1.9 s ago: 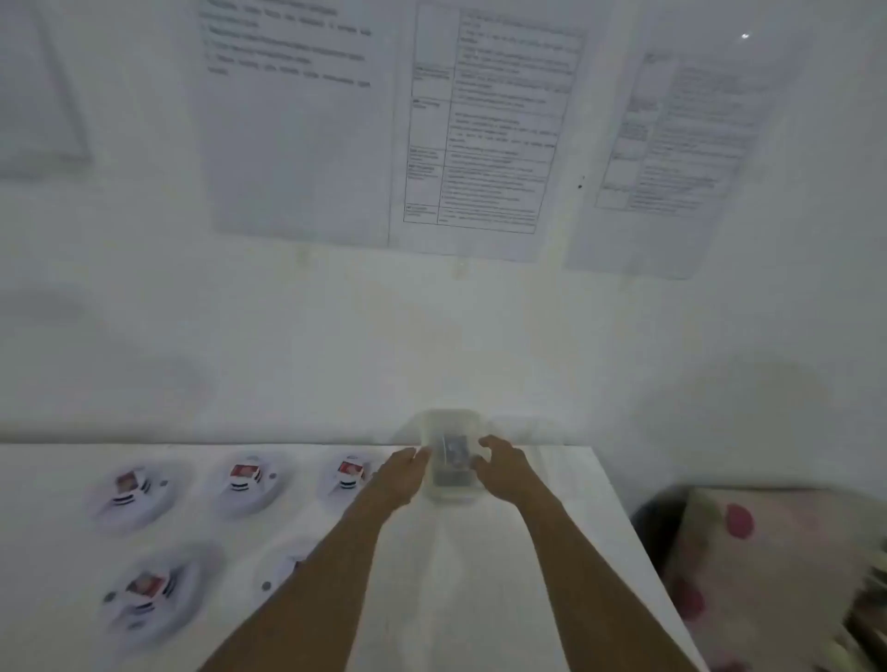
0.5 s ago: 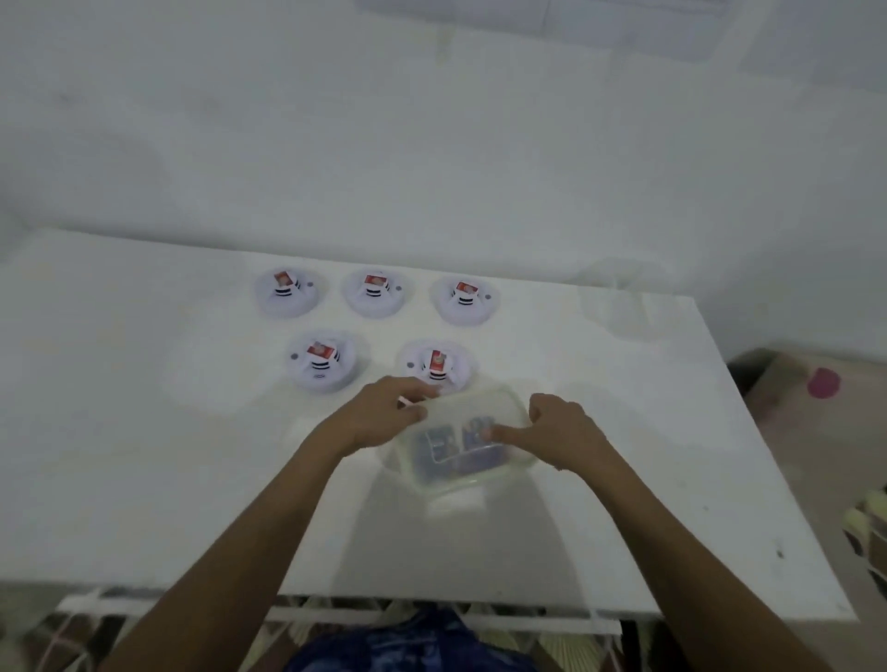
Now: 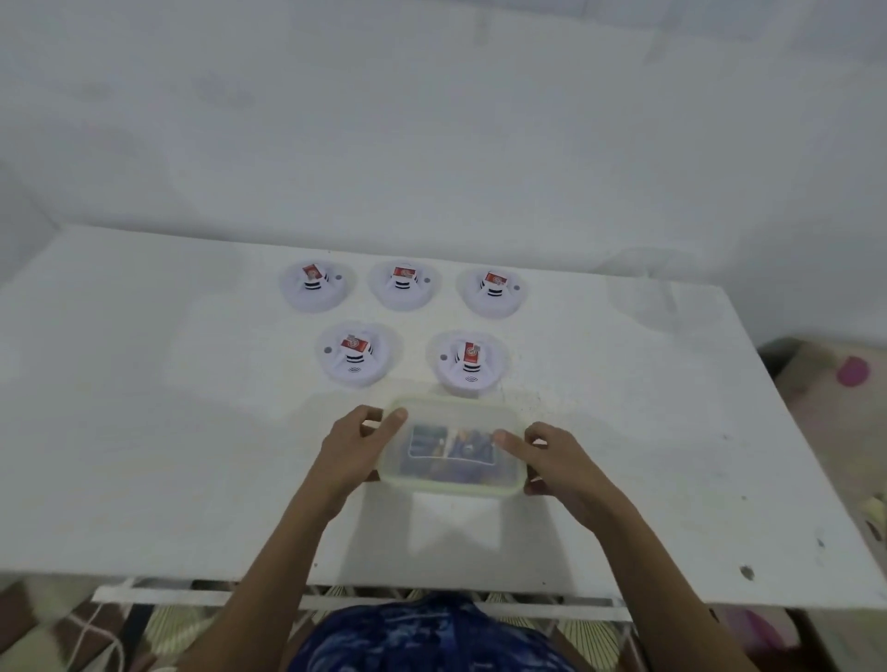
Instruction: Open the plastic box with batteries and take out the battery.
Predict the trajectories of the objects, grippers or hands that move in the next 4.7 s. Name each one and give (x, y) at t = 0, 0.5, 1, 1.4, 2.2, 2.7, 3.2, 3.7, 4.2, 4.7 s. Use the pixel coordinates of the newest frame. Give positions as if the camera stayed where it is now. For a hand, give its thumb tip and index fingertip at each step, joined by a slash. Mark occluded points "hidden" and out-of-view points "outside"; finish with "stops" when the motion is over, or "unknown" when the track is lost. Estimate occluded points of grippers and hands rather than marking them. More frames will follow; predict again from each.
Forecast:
clear plastic battery box: (452, 454) (449, 453) (450, 452) (450, 463) (436, 482) stops
clear lid with green rim: (452, 445) (449, 445) (450, 443) (450, 453) (437, 469) (438, 469) (438, 464) (464, 386) (455, 428) (500, 431)
left hand: (402, 407)/(397, 418) (399, 424)/(402, 438) (400, 423)/(399, 442) (391, 404)/(386, 387) (408, 453)/(407, 463) (411, 454)/(409, 463) (416, 444)/(389, 456) (376, 388)/(386, 402) (382, 413)/(400, 417) (407, 456)/(396, 437)
right hand: (494, 432)/(522, 457) (492, 429)/(496, 448) (493, 430)/(504, 421) (484, 462)/(491, 423) (469, 454)/(470, 462) (467, 454)/(456, 458) (470, 445)/(477, 450) (528, 401)/(526, 395) (500, 427)/(544, 361) (535, 422)/(532, 401)

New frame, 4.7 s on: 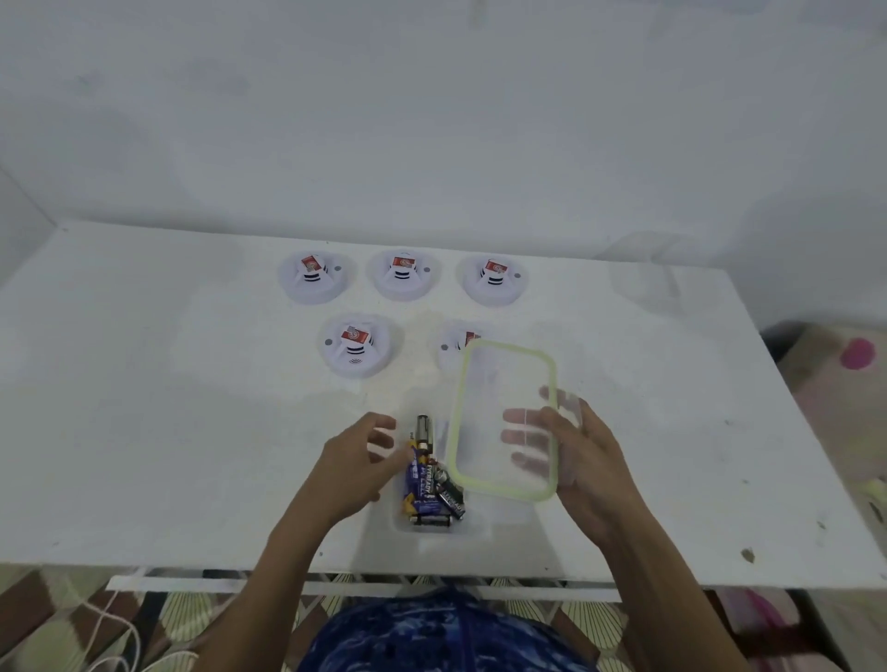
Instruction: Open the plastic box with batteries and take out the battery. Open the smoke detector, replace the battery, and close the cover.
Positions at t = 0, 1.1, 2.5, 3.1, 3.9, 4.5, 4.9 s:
clear plastic battery box: (438, 471) (607, 336) (585, 277) (592, 272) (582, 277) stops
clear lid with green rim: (503, 420) (749, 302) (705, 298) (716, 291) stops
left hand: (411, 446)/(400, 426) (570, 320)/(557, 306) (557, 266)/(541, 254) (563, 254)/(545, 245) (464, 331)/(456, 308) (498, 363)/(462, 333) (473, 348)/(472, 329)
right hand: (539, 410)/(536, 389) (794, 289)/(788, 282) (738, 286)/(741, 282) (749, 280)/(764, 271) (533, 321)/(524, 311) (500, 360)/(495, 341) (517, 353)/(504, 328)

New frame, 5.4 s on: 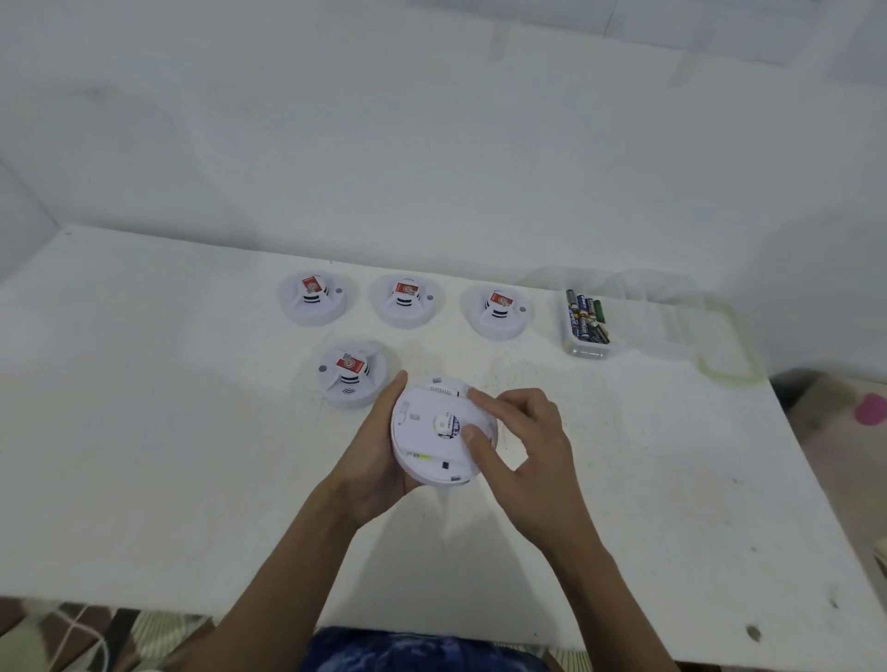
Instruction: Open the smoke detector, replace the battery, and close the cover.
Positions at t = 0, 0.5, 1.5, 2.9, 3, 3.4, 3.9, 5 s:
white round smoke detector: (442, 432) (438, 425) (439, 435) (416, 426) (415, 426) (416, 426) (416, 426) (427, 420)
white detector cover plate: (445, 425) (443, 418) (443, 433) (517, 454) (516, 454) (515, 455) hidden hidden
left hand: (405, 379)/(462, 397) (390, 388)/(444, 387) (414, 397)/(458, 402) (387, 381)/(446, 389) (397, 377)/(446, 387) (398, 381)/(449, 386) (378, 385)/(426, 385) (397, 370)/(451, 384)
right hand: (470, 429)/(473, 391) (445, 447)/(473, 397) (418, 464)/(451, 401) (523, 444)/(517, 439) (522, 441)/(520, 449) (527, 449)/(536, 450) (436, 434)/(447, 417) (429, 430)/(415, 421)

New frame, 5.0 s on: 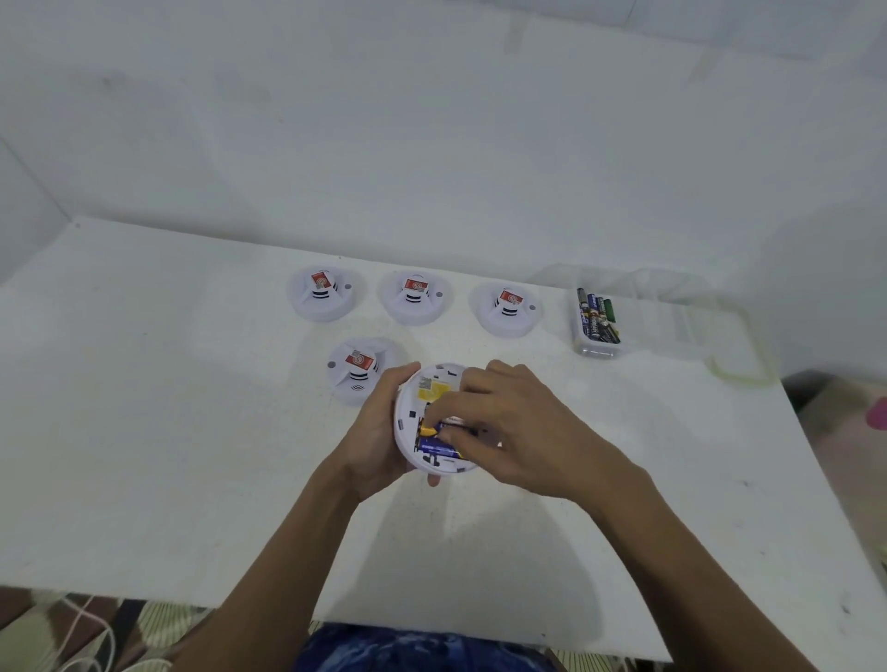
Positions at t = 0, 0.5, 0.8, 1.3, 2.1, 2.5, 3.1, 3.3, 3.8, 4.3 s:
white round smoke detector: (439, 418) (441, 431) (438, 427) (433, 399) (427, 381) (431, 381) (455, 383) (494, 381) (614, 365) (636, 355)
blue and yellow battery: (439, 432) (444, 436) (456, 426) (472, 413) (493, 396) (497, 392) (555, 356) (647, 325) hidden hidden
blue and yellow battery: (441, 449) (434, 458) (432, 451) (440, 428) (440, 407) (449, 403) (519, 367) (618, 340) (691, 322) (660, 338)
left hand: (409, 368)/(464, 383) (419, 380)/(454, 387) (412, 372)/(455, 394) (394, 357)/(451, 358) (397, 334)/(422, 329) (406, 345)/(424, 334) (424, 341)/(453, 334) (469, 347)/(503, 336) (613, 343)/(622, 329) (660, 323)/(624, 326)
right hand: (442, 429)/(428, 420) (439, 445)/(425, 435) (432, 433)/(443, 421) (457, 398)/(460, 399) (453, 391)/(468, 390) (441, 382)/(472, 386) (518, 349)/(532, 344) (621, 320)/(628, 313) (703, 307)/(699, 300) (670, 334)/(667, 329)

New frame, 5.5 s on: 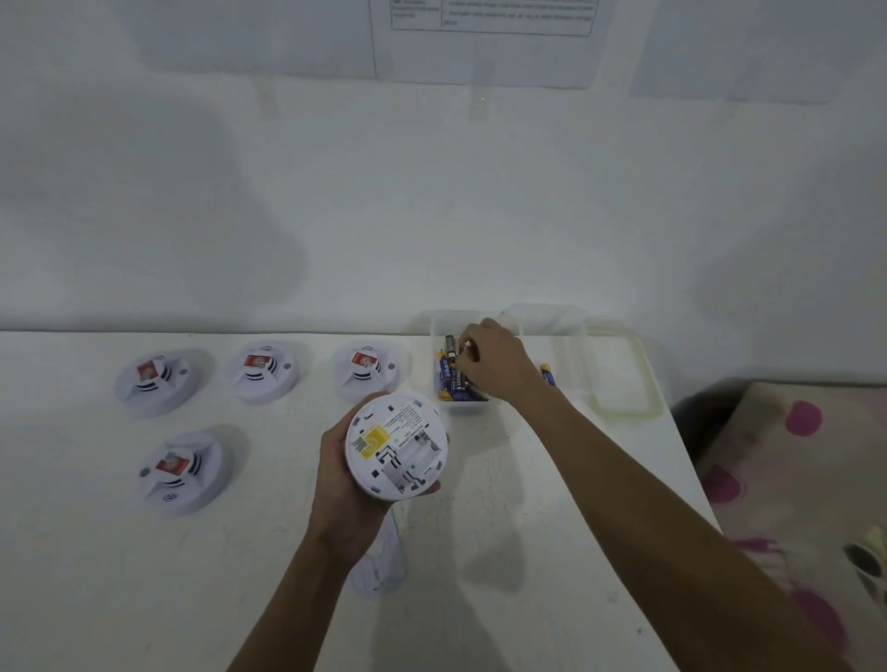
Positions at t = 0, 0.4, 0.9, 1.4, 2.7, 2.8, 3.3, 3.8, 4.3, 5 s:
white round smoke detector: (396, 446) (387, 449) (376, 447) (333, 459) (99, 552) (94, 553) (174, 517) (160, 514) (139, 512) (194, 475)
black Eveready battery: hidden hidden hidden (401, 369) (157, 541) (162, 539) (171, 531) (166, 525) (147, 521) (202, 486)
black Eveready battery: hidden hidden hidden (447, 373) hidden hidden (220, 496) (175, 501) (177, 484) (171, 513)
left hand: (389, 426)/(411, 403) (380, 429)/(402, 404) (366, 426)/(392, 403) (287, 426)/(347, 410) (41, 529)/(137, 496) (3, 561)/(149, 497) (153, 469)/(149, 495) (110, 476)/(197, 460) (118, 471)/(150, 476) (138, 459)/(183, 440)
right hand: (467, 348)/(468, 348) (462, 361)/(464, 363) (461, 368)/(459, 354) (408, 366)/(410, 355) (165, 542)/(143, 530) (166, 543)/(150, 532) (178, 541)/(160, 537) (164, 503)/(146, 483) (191, 491)/(145, 467) (179, 510)/(202, 495)

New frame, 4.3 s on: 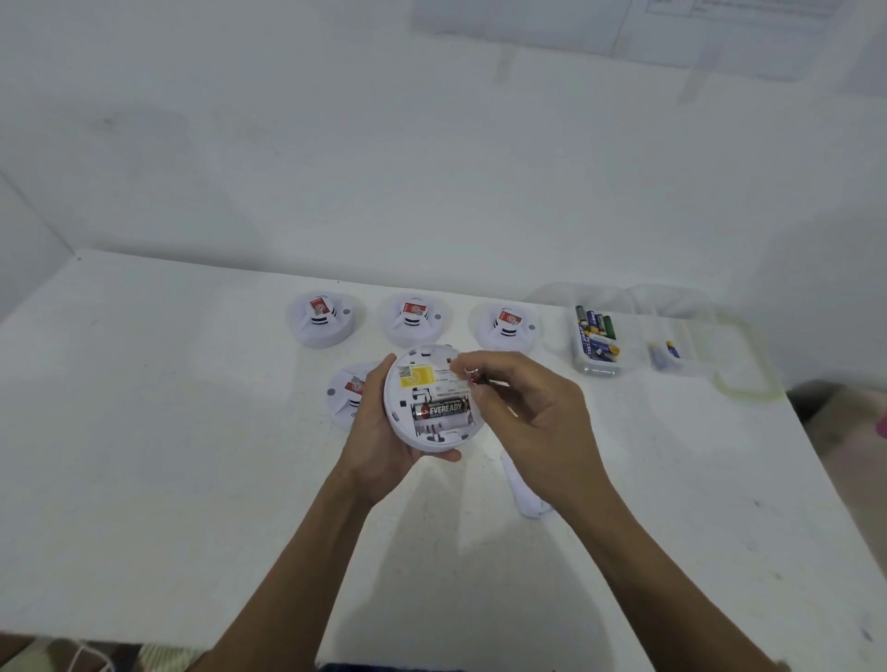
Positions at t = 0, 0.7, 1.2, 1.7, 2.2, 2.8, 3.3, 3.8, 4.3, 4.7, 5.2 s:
white round smoke detector: (434, 399) (428, 387) (430, 379) (433, 374) (437, 401) stops
white detector cover plate: (528, 489) (528, 489) (528, 489) (528, 489) (528, 489) (531, 463) (501, 438) (456, 400) (445, 401) stops
black Eveready battery: (441, 407) (435, 396) (437, 389) (439, 385) (442, 412) (441, 414) (438, 416) (423, 421) hidden hidden hidden
black Eveready battery: (478, 377) (451, 406) (440, 404) (443, 400) (446, 425) (444, 428) (442, 430) hidden hidden hidden hidden
left hand: (418, 364)/(441, 372) (380, 368)/(423, 355) (388, 353)/(429, 338) (387, 348)/(437, 336) (411, 366)/(458, 364) (411, 368)/(453, 369) (392, 373)/(445, 366) (401, 380)/(438, 367) (397, 387)/(429, 376) (393, 381)/(427, 364) (398, 377)/(426, 368)
right hand: (481, 386)/(461, 358) (462, 403)/(475, 394) (450, 408)/(459, 392) (440, 423)/(446, 384) (522, 423)/(528, 397) (521, 462)/(547, 452) (524, 417)/(542, 433) (422, 424)/(451, 376) (414, 424)/(436, 378) (413, 422)/(436, 384) (414, 422)/(433, 385)

